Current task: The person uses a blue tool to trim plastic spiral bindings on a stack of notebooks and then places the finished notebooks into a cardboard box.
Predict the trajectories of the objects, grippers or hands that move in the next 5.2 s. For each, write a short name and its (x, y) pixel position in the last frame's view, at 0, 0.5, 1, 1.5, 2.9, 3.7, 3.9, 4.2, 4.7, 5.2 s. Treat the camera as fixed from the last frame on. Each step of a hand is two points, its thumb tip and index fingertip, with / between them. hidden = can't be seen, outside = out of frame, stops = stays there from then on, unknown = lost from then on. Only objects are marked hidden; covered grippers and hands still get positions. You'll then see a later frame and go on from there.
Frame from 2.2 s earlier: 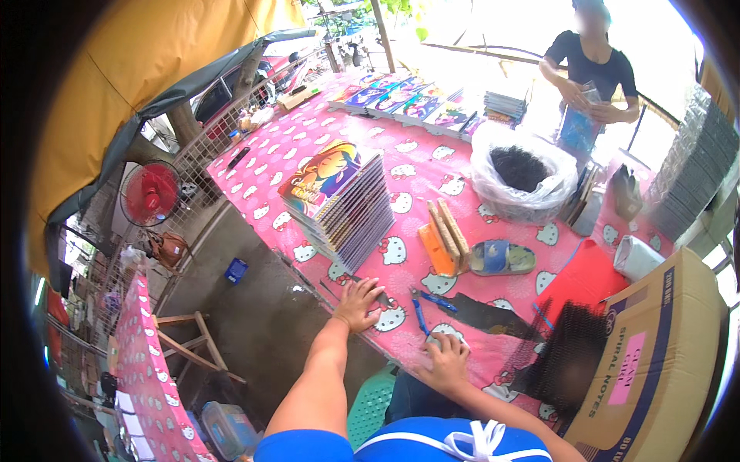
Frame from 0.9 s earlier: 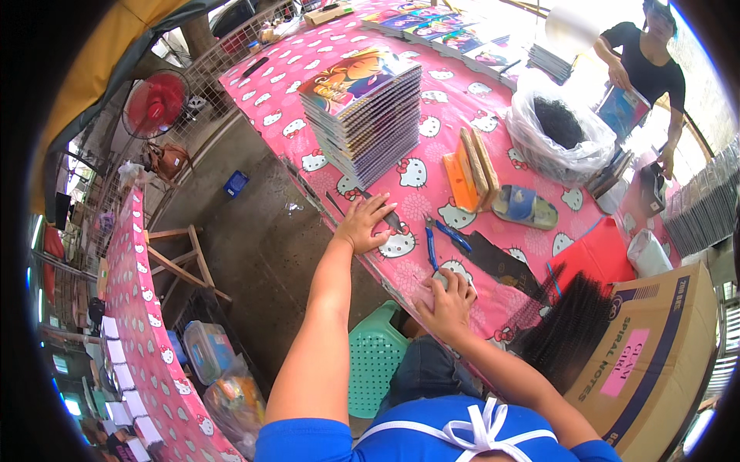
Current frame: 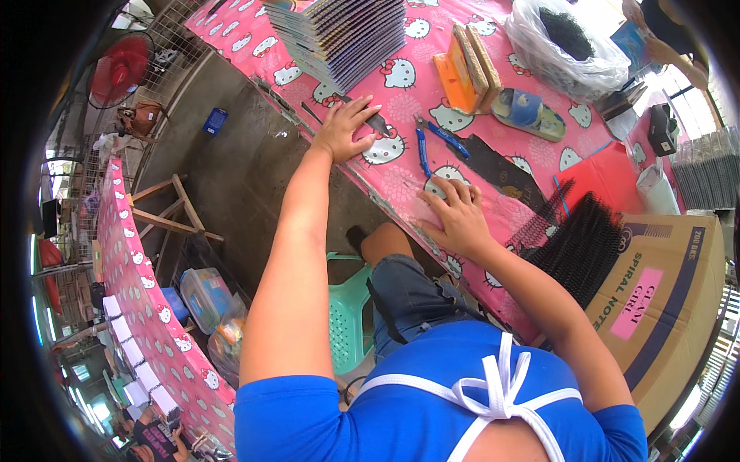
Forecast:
stack of spiral notebooks with orange-haired girl cover: (339, 17) (339, 17) (339, 17) (339, 17) (339, 17) (379, 5) (373, 4) (363, 1) (274, 7) (274, 23)
left hand: (370, 138)/(378, 106) (372, 138)/(379, 107) (371, 138)/(372, 104) (371, 139)/(369, 106) (285, 56)/(270, 56) outside/(327, 12) outside outside (248, 15)/outside (253, 55)/(258, 25)
right hand: (422, 224)/(425, 194) (422, 224)/(427, 196) (420, 224)/(425, 195) (418, 225)/(425, 196) (364, 42)/(351, 60) (437, 19)/(405, 43) outside outside (251, 3)/outside (253, 50)/(295, 1)

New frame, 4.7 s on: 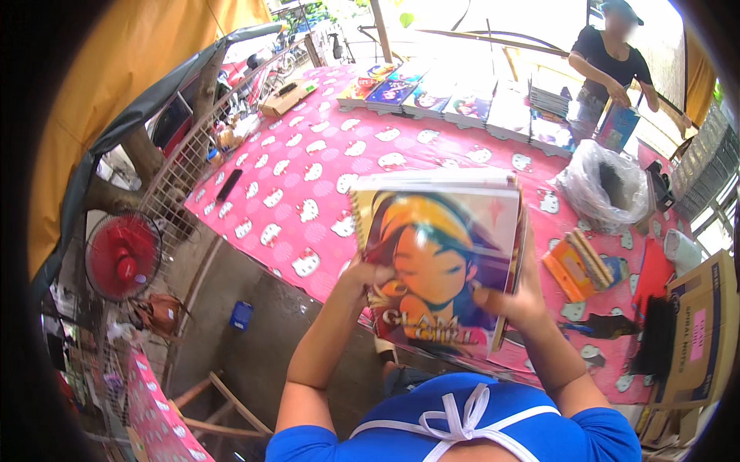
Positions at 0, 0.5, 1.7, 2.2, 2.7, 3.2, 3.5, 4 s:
stack of spiral notebooks with orange-haired girl cover: (439, 263) (344, 236) (337, 111) stops
stack of spiral notebooks with green and purple cover: (475, 300) (475, 300) (475, 300) (475, 300) (475, 300) (486, 269) (473, 271) (424, 237)
left hand: (395, 270)/(403, 231) (324, 274)/(328, 241) (321, 108)/(327, 112) (299, 87)/(304, 90) (429, 210)/(433, 235) (478, 246)/(481, 254) (459, 248)/(470, 256) (383, 263)/(395, 196)
right hand: (475, 291)/(516, 203) (353, 286)/(393, 219) (336, 110)/(341, 117) (379, 110)/(393, 109) (562, 262)/(524, 279) (540, 259)/(507, 263) (508, 273)/(510, 267) (428, 296)/(460, 242)

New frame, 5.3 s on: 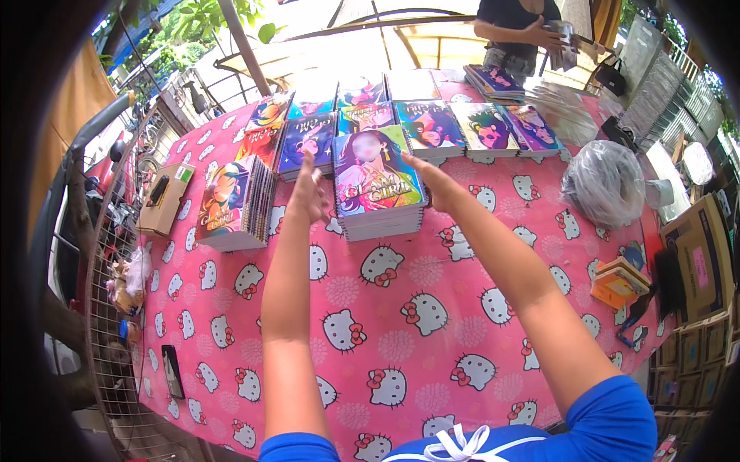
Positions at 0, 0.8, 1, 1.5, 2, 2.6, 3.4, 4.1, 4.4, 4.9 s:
blue-handled cutting pliers: (628, 333) (620, 327) (628, 332) (639, 335) (650, 338) (650, 338) (650, 338) (650, 338) hidden hidden
orange and wooden block jig: (619, 283) (619, 283) (619, 283) (622, 286) (630, 344) (637, 344) stops
slipper with blue strap: (634, 256) (634, 256) (634, 256) (626, 265) (646, 286) (646, 286) (646, 286) (646, 286) (646, 286) hidden
left hand: (312, 153)/(332, 177) (435, 285)/(405, 273) (499, 292)/(475, 281) (612, 290)/(629, 264) (625, 346)/(630, 321) (722, 282)/(735, 261) (700, 297)/(716, 258) (712, 299)/(719, 301) (712, 304)/(718, 302) (716, 281)/(705, 289)
right hand: (398, 154)/(393, 171) (614, 341)/(624, 332) (618, 340)/(627, 334) (626, 269)/(628, 261) (698, 304)/(701, 302) (713, 326)/(712, 318) unknown

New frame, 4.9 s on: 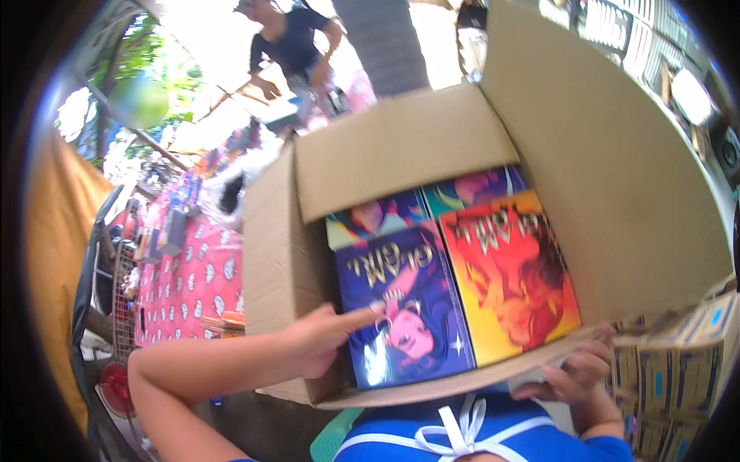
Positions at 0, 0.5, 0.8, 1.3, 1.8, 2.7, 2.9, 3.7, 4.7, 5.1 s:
cardboard box of notebooks: (434, 248) (426, 235) (422, 237) (418, 244) (407, 239) (426, 235) (424, 235) (420, 243) (420, 243) (410, 245)
bundle of blue Glam Girl notebooks: (402, 306) (401, 308) (397, 309) (392, 306) (394, 300) (391, 304) (394, 301) (390, 301) (380, 294) (134, 275)
left hand: (382, 310)/(368, 316) (403, 304)/(398, 312) (374, 280)/(393, 297) (359, 306)/(385, 311) (362, 305)/(381, 300) (363, 296)/(387, 294) (364, 293)/(383, 296) (356, 299)/(374, 291) (351, 285)/(364, 280) (121, 280)/(126, 263)
right hand: (517, 389)/(552, 367) (582, 338)/(597, 274) (581, 326)/(590, 272) (578, 333)/(594, 281) (606, 319)/(660, 283) (547, 362)/(595, 284) (550, 361)/(597, 292) (555, 362)/(602, 294) (584, 342)/(617, 276) (617, 311)/(634, 273)

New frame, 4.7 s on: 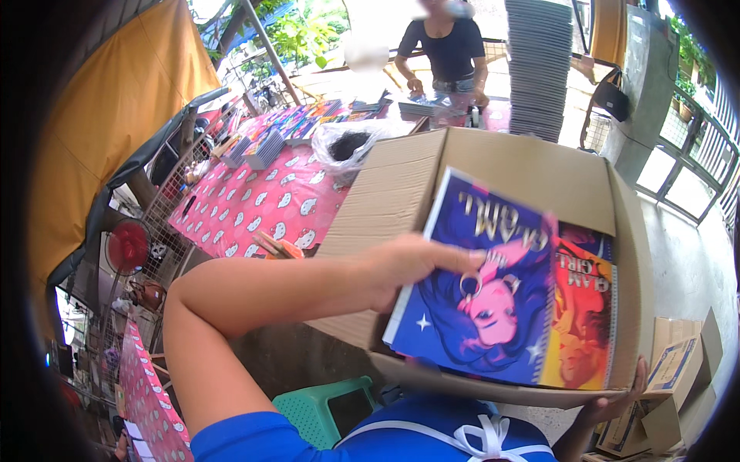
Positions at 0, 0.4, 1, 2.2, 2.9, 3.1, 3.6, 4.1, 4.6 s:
cardboard box of notebooks: (509, 266) (501, 265) (520, 276) (513, 267) (521, 262) (518, 259) (506, 258) (520, 273) (486, 273)
bundle of blue Glam Girl notebooks: (480, 283) (239, 148) (317, 201) (310, 198) stops
bundle of blue Glam Girl notebooks: hidden (465, 312) (465, 312) (469, 314) (460, 312) (469, 310) (474, 313) (335, 179) (244, 197)
left hand: (480, 258)/(478, 264) (223, 145)/(238, 134) (312, 197)/(315, 198) (463, 322)/(448, 331) (462, 321)/(452, 311) (472, 317)/(460, 307) (480, 312)/(476, 312) (290, 151)/(319, 153) (237, 192)/(246, 192)
right hand: (600, 405)/(643, 364) (633, 392)/(655, 369) (630, 400)/(649, 378) (586, 399)/(630, 391) (567, 395)/(600, 399) (571, 405)/(610, 397) (579, 405)/(616, 394) (613, 397)/(638, 389) (310, 428)/(326, 395)

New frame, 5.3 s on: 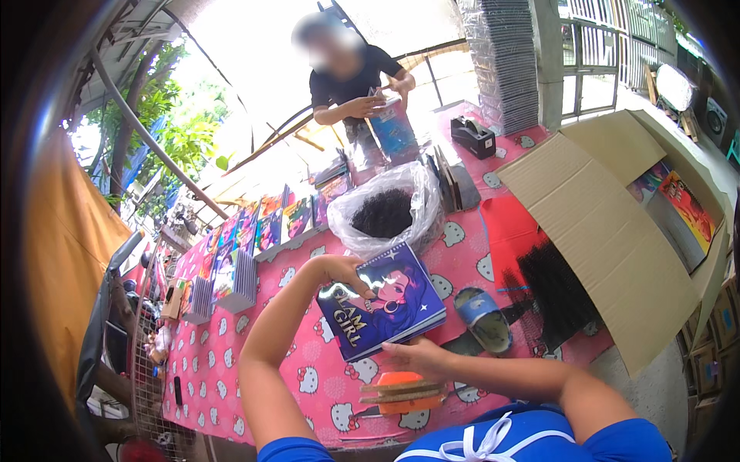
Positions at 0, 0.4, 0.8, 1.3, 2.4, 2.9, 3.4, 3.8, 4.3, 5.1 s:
cardboard box of notebooks: (630, 231) (630, 231) (630, 231) (647, 228) (642, 206) (634, 207) (637, 200) (640, 196) (640, 205) (610, 227)
bundle of blue Glam Girl notebooks: (379, 300) (387, 290) (408, 284) stops
bundle of red-orange Glam Girl notebooks: (687, 211) (687, 211) (687, 211) (687, 211) (697, 203) (668, 227) (665, 230) (666, 226) (687, 211) (350, 265)
left hand: (362, 302)/(370, 284) (374, 289)/(383, 252) (404, 211)/(384, 176) (676, 190)/(647, 180) (702, 189)/(692, 201) (656, 226)/(655, 231) (653, 235)/(654, 235) (656, 219)/(646, 233) (688, 198)/(678, 211) (323, 299)/(326, 271)
right hand: (382, 347)/(377, 346) (443, 393)/(434, 379) (733, 304)/(733, 290) (729, 232)/(716, 220) (720, 224)/(710, 215) (714, 233)/(709, 221) (718, 230)/(710, 216) (720, 226)/(710, 213) (721, 225)/(709, 218) (709, 219)/(713, 211)

